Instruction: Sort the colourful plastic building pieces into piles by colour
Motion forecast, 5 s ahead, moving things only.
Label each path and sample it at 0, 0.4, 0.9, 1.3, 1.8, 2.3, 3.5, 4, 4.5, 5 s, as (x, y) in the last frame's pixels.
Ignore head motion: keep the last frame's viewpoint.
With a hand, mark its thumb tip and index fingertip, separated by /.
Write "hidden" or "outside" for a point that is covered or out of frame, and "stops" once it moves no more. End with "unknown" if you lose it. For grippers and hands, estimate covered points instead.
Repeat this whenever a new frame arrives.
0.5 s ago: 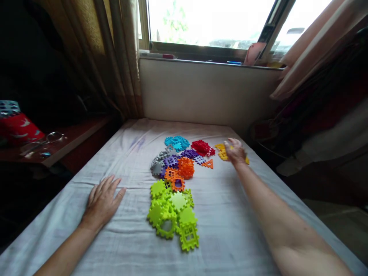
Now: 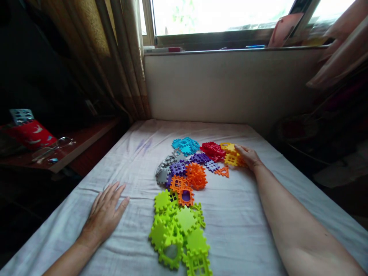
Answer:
pile of orange plastic pieces: (191, 182) (191, 182) (191, 182) (191, 182) (191, 182) (179, 195) hidden hidden hidden hidden
pile of yellow plastic pieces: (232, 155) (205, 158) (195, 166) (195, 166) hidden hidden hidden hidden hidden hidden
pile of red plastic pieces: (213, 151) (213, 151) (213, 151) (171, 154) hidden hidden hidden hidden hidden hidden
pile of blue plastic pieces: (186, 145) (186, 145) (186, 145) (162, 148) (145, 164) (145, 164) hidden hidden hidden hidden
pile of lime green pieces: (180, 230) (180, 230) (180, 230) (180, 230) (180, 230) (180, 230) (161, 197) (172, 199) (173, 221) (173, 221)
left hand: (124, 200)/(124, 187) (125, 199)/(124, 186) (125, 202)/(125, 187) (126, 201)/(125, 186) (126, 198)/(126, 185) (125, 196)/(126, 184) (114, 204)/(116, 184) (126, 211)/(125, 187) (113, 205)/(113, 185) (123, 209)/(119, 184)
right hand: (233, 145)/(231, 148) (189, 154)/(188, 151) (207, 137)/(210, 137) (167, 148)/(168, 149) (198, 155)/(200, 151) (180, 156)/(180, 154) (137, 183)/(149, 162) (178, 171)/(184, 165) (190, 150)/(197, 147) (153, 156)/(160, 152)

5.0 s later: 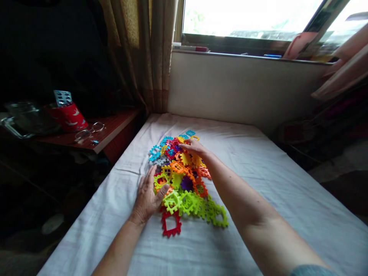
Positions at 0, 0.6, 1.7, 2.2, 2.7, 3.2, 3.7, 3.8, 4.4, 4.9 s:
lime green square frame: hidden hidden hidden hidden (216, 209) (217, 213) (219, 215) (219, 218) (272, 212) (287, 224)
left hand: (165, 185)/(155, 166) (169, 192)/(164, 170) (164, 154)/(156, 147) (194, 152)/(188, 148) (174, 224)/(171, 188) (149, 191)/(146, 178) (140, 191)/(136, 180) stops
right hand: (179, 145)/(182, 143) (187, 188)/(179, 181) (212, 161)/(218, 154) (190, 151)/(190, 147) (215, 191)/(211, 186) (215, 223)/(217, 205) (216, 221)/(216, 208) (213, 223)/(214, 210) (263, 207)/(261, 201) (208, 227)/(210, 210)

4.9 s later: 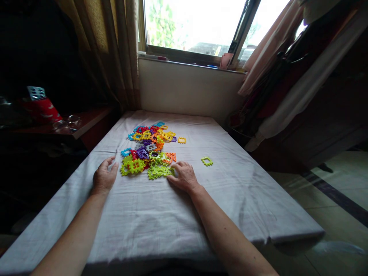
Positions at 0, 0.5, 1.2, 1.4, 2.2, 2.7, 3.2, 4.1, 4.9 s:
lime green triangle piece: (170, 171) (191, 160) (202, 161) (202, 161) hidden hidden hidden hidden hidden
lime green lattice piece: hidden (164, 174) (164, 174) (164, 172) (204, 159) (204, 160) hidden hidden hidden
lime green open piece: hidden hidden (156, 157) (156, 157) (156, 157) (156, 158) (187, 153) (204, 159) hidden
lime green triangle piece: hidden hidden hidden hidden hidden hidden hidden (165, 140) (200, 147)
left hand: (117, 163)/(114, 158) (117, 163)/(114, 158) (118, 163)/(115, 157) (118, 163)/(116, 157) (118, 163)/(116, 157) (122, 164)/(121, 158) (127, 165)/(126, 160) (137, 171)/(135, 163) (138, 172)/(135, 163)
right hand: (168, 177)/(170, 168) (189, 164)/(192, 160) (169, 175)/(169, 168) (166, 176)/(166, 173) (207, 160)/(208, 158) (159, 162)/(158, 156) (186, 159)/(186, 157) (166, 144)/(165, 140) (204, 146)/(205, 143)

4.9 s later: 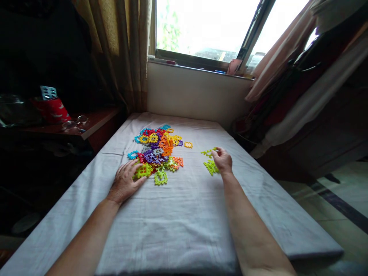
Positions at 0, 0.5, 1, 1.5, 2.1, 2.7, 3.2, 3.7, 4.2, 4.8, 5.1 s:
lime green triangle piece: (208, 153) (218, 166) (221, 166) (221, 166) hidden hidden hidden hidden hidden hidden hidden
lime green solid tile: hidden (173, 165) (172, 161) (195, 160) (213, 168) (213, 168) (213, 168) hidden hidden hidden hidden
lime green toothed piece: hidden hidden hidden hidden hidden hidden (170, 160) (180, 157) (212, 158) (196, 163) (189, 161)
purple solid square tile: hidden hidden hidden hidden hidden hidden hidden hidden (205, 160) (190, 168) (180, 163)
right hand: (212, 151)/(213, 149) (227, 164)/(228, 162) (170, 167)/(170, 158) (193, 164)/(197, 159) (173, 164)/(167, 164) (163, 155)/(163, 150) (172, 164)/(169, 159) (183, 157)/(180, 152) (214, 159)/(214, 157) (200, 159)/(202, 159) (192, 157)/(191, 158)

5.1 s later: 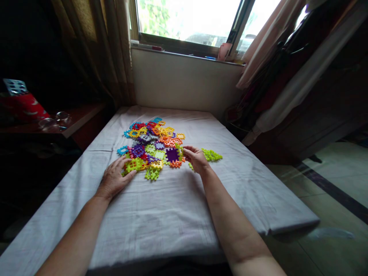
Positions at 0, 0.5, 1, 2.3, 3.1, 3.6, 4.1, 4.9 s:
lime green toothed piece: (181, 153) (186, 146) hidden hidden hidden hidden hidden hidden
purple solid square tile: (172, 155) (169, 170) (169, 170) (177, 152) stops
orange lattice square: (176, 160) (176, 160) (176, 160) (183, 151) (187, 153) (187, 153) (187, 153) hidden
lime green window square: hidden (167, 160) (167, 160) (167, 160) (205, 151) (207, 153) (210, 156) hidden
yellow lattice square: hidden hidden hidden (156, 165) (156, 165) (156, 165) (156, 165) (189, 156)
right hand: (182, 148)/(183, 149) (187, 140)/(188, 142) (191, 161)/(191, 157) (179, 155)/(177, 151) (202, 153)/(206, 150) (192, 155)/(193, 151) (151, 167)/(151, 161) (149, 179)/(153, 165)

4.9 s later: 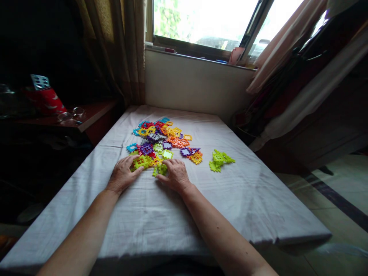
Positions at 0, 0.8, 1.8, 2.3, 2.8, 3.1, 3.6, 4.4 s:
lime green lattice piece: (162, 169) (216, 156) (220, 157) hidden hidden hidden hidden hidden
lime green window square: (143, 161) (142, 160) (157, 163) (213, 158) (216, 159) hidden hidden hidden
lime green solid tile: (167, 154) (167, 154) (167, 154) (167, 154) (168, 154) (172, 156) (220, 152) (220, 157)
lime green square frame: hidden (161, 172) (161, 172) (161, 172) (161, 172) (161, 172) (161, 172) (181, 162)
left hand: (142, 166)/(140, 157) (143, 164)/(139, 157) (156, 172)/(153, 154) (151, 170)/(151, 157) (156, 178)/(156, 173) (156, 178)/(159, 174) (158, 177)/(160, 174) (172, 172)/(174, 167)
right hand: (156, 176)/(160, 164) (210, 155)/(213, 152) (161, 161)/(160, 159) (218, 153)/(218, 151) (171, 161)/(170, 155) (174, 159)/(173, 159) (229, 152)/(226, 154) (184, 157)/(183, 156)

